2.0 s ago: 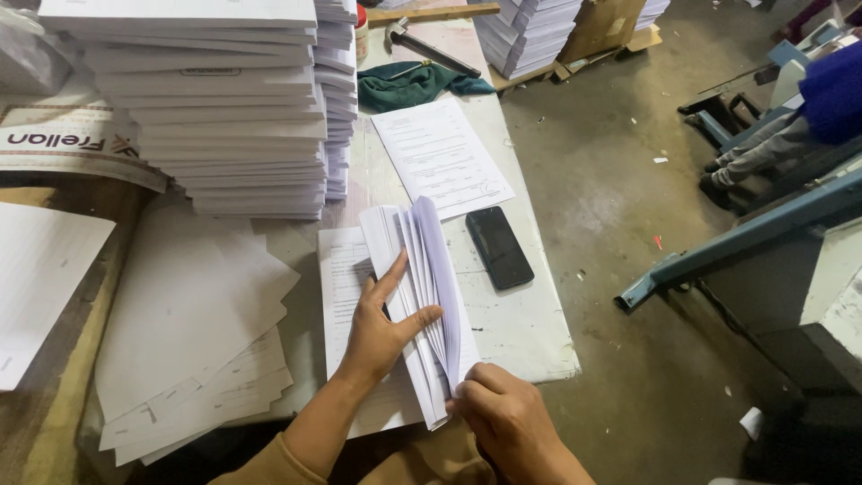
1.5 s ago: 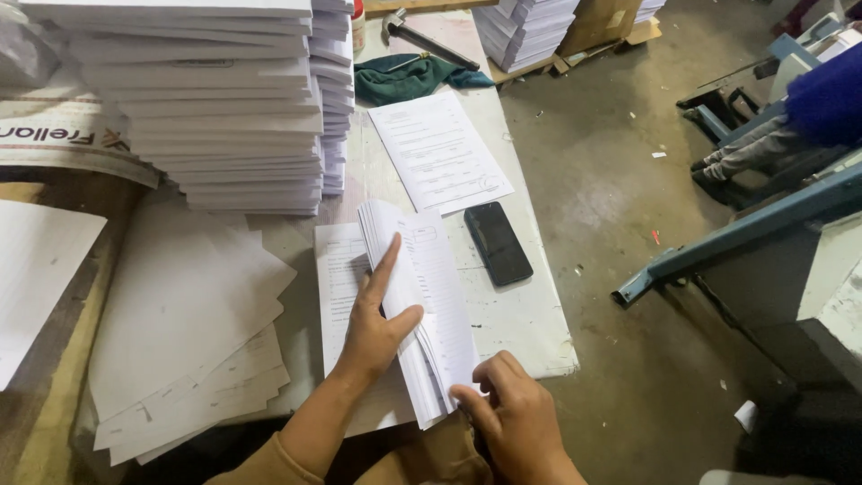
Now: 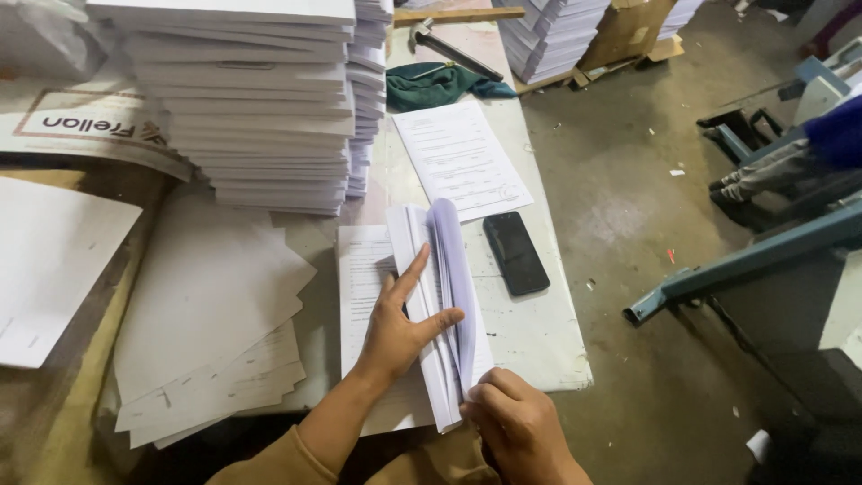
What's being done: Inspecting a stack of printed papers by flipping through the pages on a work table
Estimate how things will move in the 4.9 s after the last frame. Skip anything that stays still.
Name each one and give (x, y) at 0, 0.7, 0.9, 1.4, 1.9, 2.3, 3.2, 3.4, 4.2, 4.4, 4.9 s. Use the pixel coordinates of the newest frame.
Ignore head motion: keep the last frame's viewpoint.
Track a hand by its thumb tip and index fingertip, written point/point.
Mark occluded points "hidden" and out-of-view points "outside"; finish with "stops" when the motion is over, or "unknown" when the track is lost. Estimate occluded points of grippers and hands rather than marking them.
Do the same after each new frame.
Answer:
left hand: (461, 313)/(426, 247) (448, 312)/(418, 244) (439, 307)/(439, 254) (466, 317)/(433, 251) (463, 315)/(434, 250) (443, 311)/(417, 244) (465, 315)/(432, 249) (465, 315)/(432, 248) (437, 309)/(446, 268) (459, 310)/(435, 255) (461, 313)/(432, 251)
right hand: (468, 400)/(478, 413) (468, 401)/(484, 408) (473, 397)/(496, 401) (472, 399)/(476, 417) (466, 399)/(478, 412) (468, 400)/(482, 407) (470, 398)/(476, 413) (469, 397)/(477, 411) (471, 397)/(486, 410) (465, 400)/(479, 413) (463, 401)/(480, 414)

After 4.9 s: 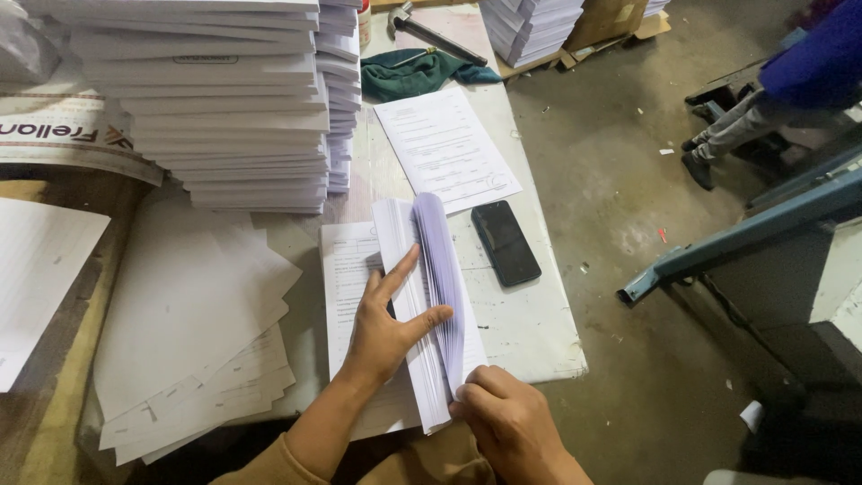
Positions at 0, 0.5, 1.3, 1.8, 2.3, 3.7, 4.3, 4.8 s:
left hand: (447, 310)/(416, 247) (447, 310)/(413, 246) (453, 313)/(421, 251) (450, 313)/(421, 251) (429, 310)/(414, 244) (448, 312)/(415, 247) (422, 304)/(422, 249) (447, 304)/(411, 258)
right hand: (454, 400)/(471, 413) (458, 399)/(471, 412) (457, 401)/(471, 413) (458, 401)/(472, 415) (470, 389)/(495, 399) (456, 398)/(470, 410) (466, 392)/(490, 399) (449, 403)/(467, 414)

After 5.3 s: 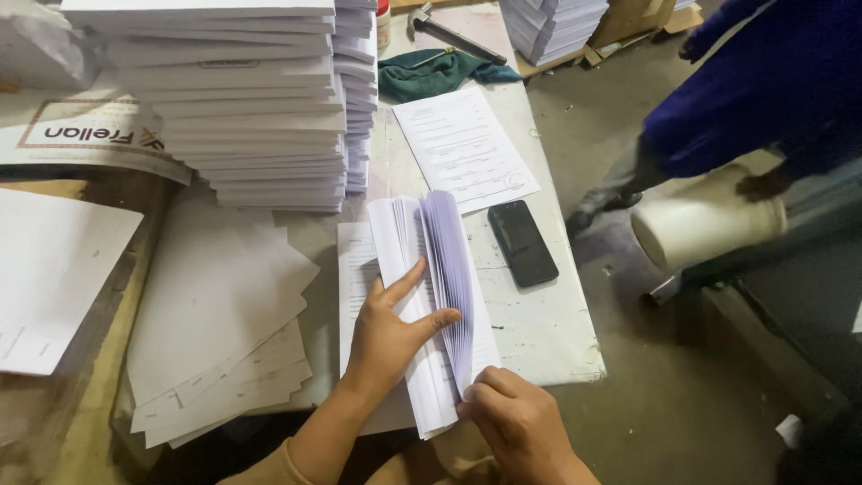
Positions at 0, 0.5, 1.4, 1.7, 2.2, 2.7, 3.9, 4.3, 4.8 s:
left hand: (458, 315)/(423, 258) (451, 312)/(424, 261) (459, 314)/(425, 249) (456, 312)/(424, 252) (433, 306)/(430, 249) (458, 314)/(426, 251) (435, 310)/(423, 239) (463, 314)/(432, 254) (457, 314)/(431, 252)
right hand: (463, 400)/(478, 416) (463, 402)/(479, 413) (467, 398)/(480, 411) (465, 398)/(479, 408) (470, 394)/(496, 396) (463, 399)/(480, 414) (474, 393)/(498, 397) (463, 403)/(478, 414) (465, 401)/(479, 414)

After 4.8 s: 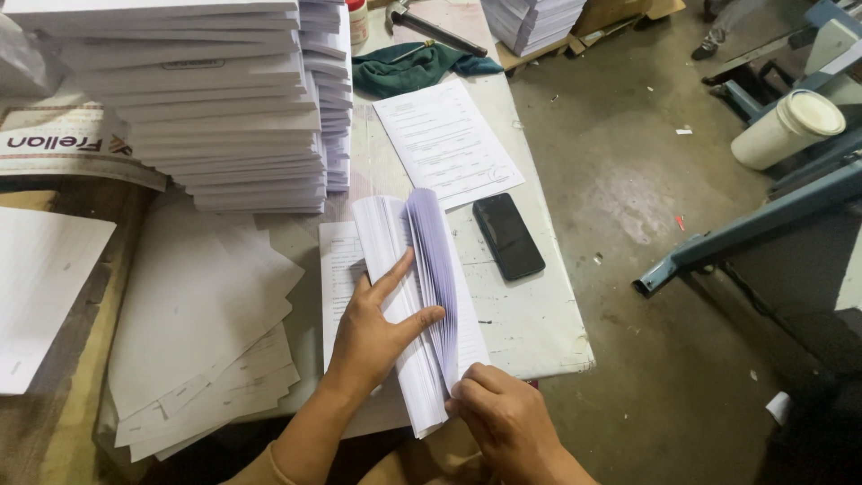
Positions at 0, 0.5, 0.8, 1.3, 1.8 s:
left hand: (440, 312)/(413, 250) (418, 306)/(402, 238) (431, 306)/(416, 252) (443, 313)/(412, 250) (440, 312)/(411, 251)
right hand: (451, 399)/(466, 411) (464, 387)/(486, 391) (452, 396)/(464, 406) stops

